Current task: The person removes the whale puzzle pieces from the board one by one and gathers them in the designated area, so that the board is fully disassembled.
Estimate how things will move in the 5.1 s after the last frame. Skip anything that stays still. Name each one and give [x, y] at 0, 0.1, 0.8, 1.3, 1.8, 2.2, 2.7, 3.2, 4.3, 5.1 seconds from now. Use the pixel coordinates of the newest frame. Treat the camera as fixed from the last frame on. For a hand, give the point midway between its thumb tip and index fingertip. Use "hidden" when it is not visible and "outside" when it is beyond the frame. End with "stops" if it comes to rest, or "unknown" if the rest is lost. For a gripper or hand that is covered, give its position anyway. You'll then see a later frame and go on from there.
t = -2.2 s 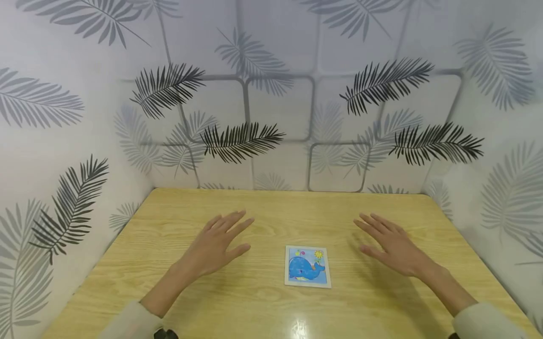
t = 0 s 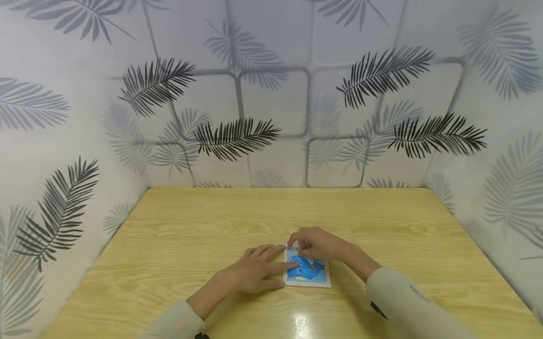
light blue corner puzzle piece: [294, 252] [294, 252] [294, 250] [294, 252] [293, 255] [296, 254] [315, 249] [334, 248] [344, 256] hidden
right hand: [293, 245] [293, 245] [292, 244] [293, 245] [292, 250] [293, 250] [315, 241] [333, 241] [340, 246] [303, 246]

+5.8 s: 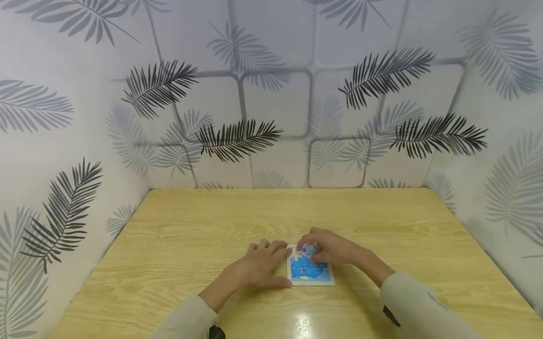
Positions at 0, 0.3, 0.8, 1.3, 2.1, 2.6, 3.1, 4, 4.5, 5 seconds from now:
puzzle piece with pink spot: [308, 250] [311, 249] [313, 249] [336, 244] [368, 249] [367, 251] [367, 252] hidden hidden hidden
right hand: [303, 249] [304, 249] [309, 244] [330, 239] [360, 244] [359, 248] [360, 249] [335, 239] [319, 244] [316, 250]

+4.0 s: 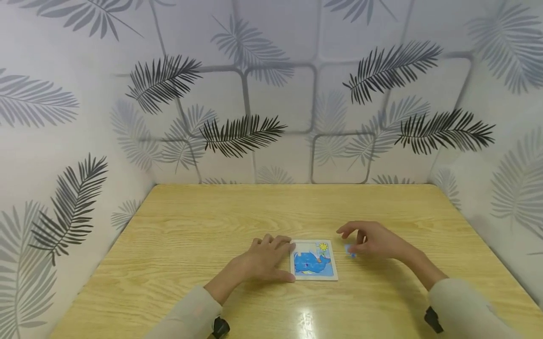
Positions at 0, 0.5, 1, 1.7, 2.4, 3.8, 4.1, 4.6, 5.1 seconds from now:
puzzle piece with yellow sun: [323, 248] [324, 248] [325, 247] [326, 246] [343, 242] [392, 249] stops
right hand: [339, 236] [323, 240] [319, 246] [320, 244] [338, 237] [384, 245] [385, 246] [374, 236] [341, 236]

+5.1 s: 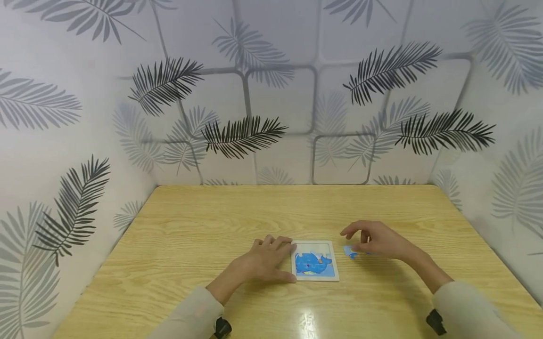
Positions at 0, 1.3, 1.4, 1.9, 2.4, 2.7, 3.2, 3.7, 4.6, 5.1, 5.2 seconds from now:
blue whale head puzzle piece: [301, 260] [302, 259] [301, 259] [302, 258] [302, 257] [303, 256] [323, 252] [348, 256] [358, 266] stops
right hand: [342, 236] [301, 251] [300, 250] [300, 252] [300, 252] [300, 249] [321, 246] [344, 251] [353, 261] stops

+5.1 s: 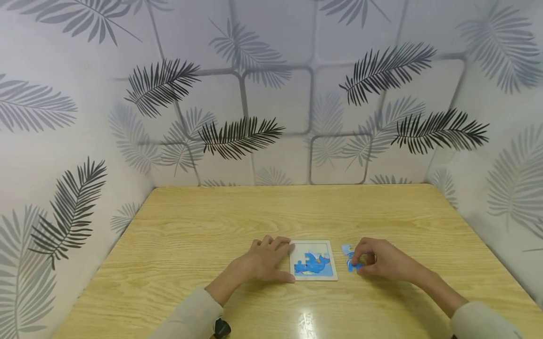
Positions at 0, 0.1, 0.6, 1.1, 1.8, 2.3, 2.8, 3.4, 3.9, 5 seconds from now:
blue whale body puzzle piece: [311, 260] [311, 260] [311, 260] [312, 258] [312, 257] [313, 257] [331, 254] [362, 257] [376, 265] [376, 267]
right hand: [351, 261] [349, 259] [328, 248] [309, 251] [308, 252] [310, 250] [329, 247] [361, 251] [371, 259] [349, 245]

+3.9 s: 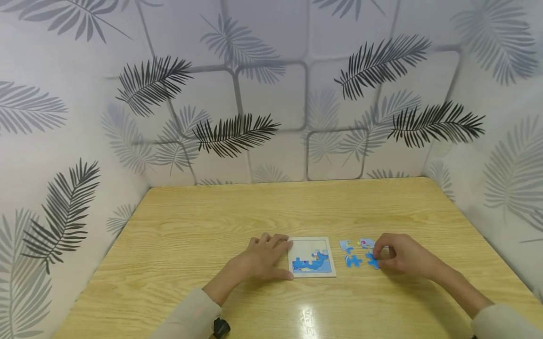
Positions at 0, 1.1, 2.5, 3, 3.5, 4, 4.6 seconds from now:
blue whale tail puzzle piece: [322, 256] [322, 256] [321, 254] [342, 247] [381, 253] [395, 261] [395, 261]
right hand: [369, 254] [346, 241] [319, 248] [340, 242] [376, 249] [386, 257] [381, 251]

